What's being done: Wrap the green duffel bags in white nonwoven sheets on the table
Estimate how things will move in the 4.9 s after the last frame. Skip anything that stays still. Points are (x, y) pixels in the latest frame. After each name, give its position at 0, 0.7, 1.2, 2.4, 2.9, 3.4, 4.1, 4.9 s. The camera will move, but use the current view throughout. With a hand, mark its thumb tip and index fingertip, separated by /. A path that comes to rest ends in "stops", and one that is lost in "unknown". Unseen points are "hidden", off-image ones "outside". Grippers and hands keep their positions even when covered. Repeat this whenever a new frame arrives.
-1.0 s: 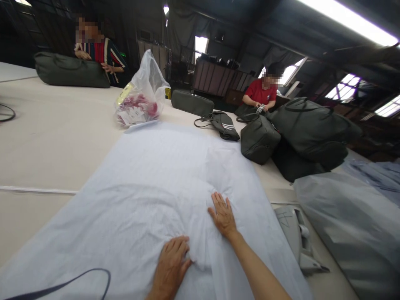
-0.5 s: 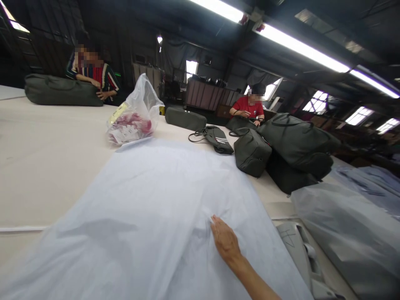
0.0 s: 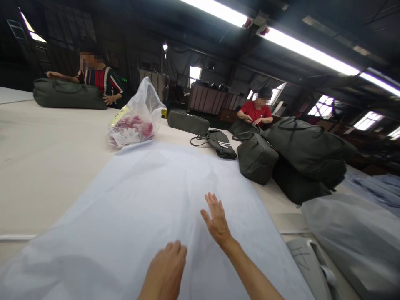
white nonwoven sheet: (116, 233) (130, 222) (120, 218) (127, 197) (121, 191) (121, 188) hidden (119, 199)
left hand: (180, 253)/(184, 245) (182, 207)/(183, 210) (155, 192)/(155, 195) (171, 204)/(174, 192) (187, 193)/(188, 184) (176, 190)/(176, 191) unknown
right hand: (204, 208)/(205, 197) (207, 196)/(214, 187) (199, 199)/(198, 194) (189, 191)/(188, 181) (186, 200)/(185, 192) (187, 196)/(189, 186) (189, 195)/(190, 188) (187, 206)/(190, 195)

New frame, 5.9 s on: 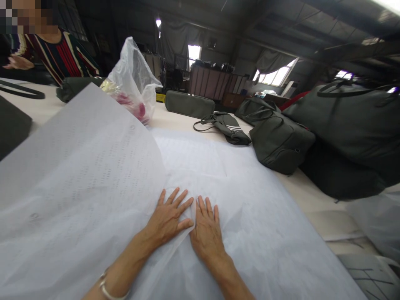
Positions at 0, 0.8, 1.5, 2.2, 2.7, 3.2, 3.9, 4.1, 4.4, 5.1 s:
white nonwoven sheet: (84, 211) (76, 212) (112, 185) (139, 193) (145, 198) (73, 246) stops
piece of clear tape: hidden hidden hidden hidden outside (336, 272) (194, 182) (195, 181) (199, 175) (199, 181)
right hand: (195, 222)/(195, 200) (201, 206)/(202, 194) (324, 253)/(302, 232) outside outside (327, 265)/(331, 276) (197, 185)/(199, 181) (197, 185)/(202, 175) (199, 174)/(208, 168) (206, 207)/(201, 187)

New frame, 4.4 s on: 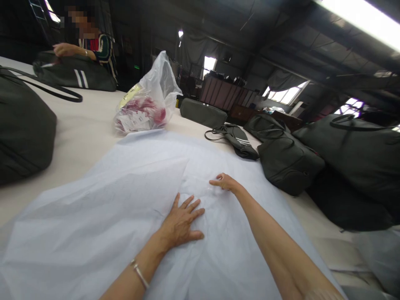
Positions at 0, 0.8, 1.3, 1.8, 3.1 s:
white nonwoven sheet: (106, 225) (106, 225) (106, 225) (106, 225) outside
piece of clear tape: (209, 182) (215, 189) hidden hidden hidden
left hand: (202, 237)/(205, 211) (204, 229)/(205, 203) (218, 194)/(216, 182) unknown
right hand: (210, 182)/(218, 177) (221, 215)/(215, 195) unknown

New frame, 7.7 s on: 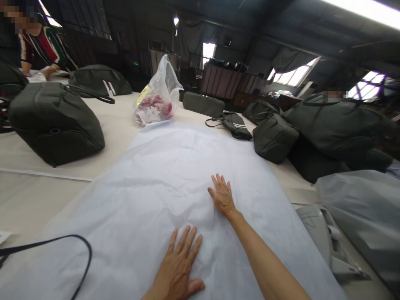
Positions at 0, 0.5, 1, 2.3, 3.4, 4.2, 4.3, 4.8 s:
white nonwoven sheet: (141, 221) (142, 217) (148, 236) stops
left hand: (197, 287)/(203, 238) (200, 295)/(206, 243) outside/(208, 251) (195, 282)/(209, 252) (196, 295)/(210, 254) (198, 296)/(211, 256) (197, 291)/(210, 257) outside/(210, 257)
right hand: (210, 188)/(213, 177) (215, 192)/(219, 182) (206, 198)/(208, 186) unknown

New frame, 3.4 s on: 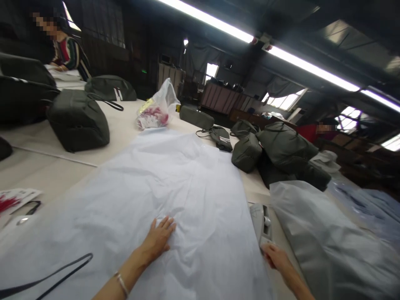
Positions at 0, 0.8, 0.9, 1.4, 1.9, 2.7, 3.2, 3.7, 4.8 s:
white nonwoven sheet: (128, 221) (128, 221) (128, 221) (128, 221) (128, 221) (128, 221) (112, 246) (104, 246) (104, 252)
left hand: (162, 246)/(176, 225) (163, 249)/(177, 229) (163, 246)/(177, 229) (164, 253)/(177, 230) (170, 244)/(180, 221) (168, 269)/(170, 255) outside outside outside
right hand: (258, 240)/(269, 248) (187, 185)/(192, 184) (189, 183)/(195, 182) (179, 183)/(183, 174) (179, 190)/(183, 178) outside outside outside outside

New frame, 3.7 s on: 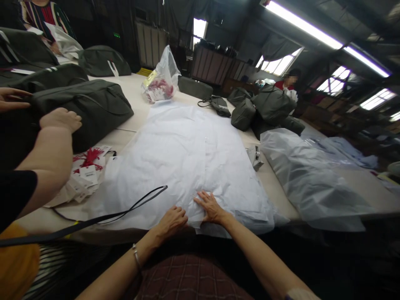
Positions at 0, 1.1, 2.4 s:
white nonwoven sheet: (162, 171) (164, 171) (173, 161)
left hand: (187, 224)/(185, 222) (197, 218)/(195, 222) unknown
right hand: (202, 221)/(194, 199) (206, 209)/(197, 203) (263, 161)/(261, 163)

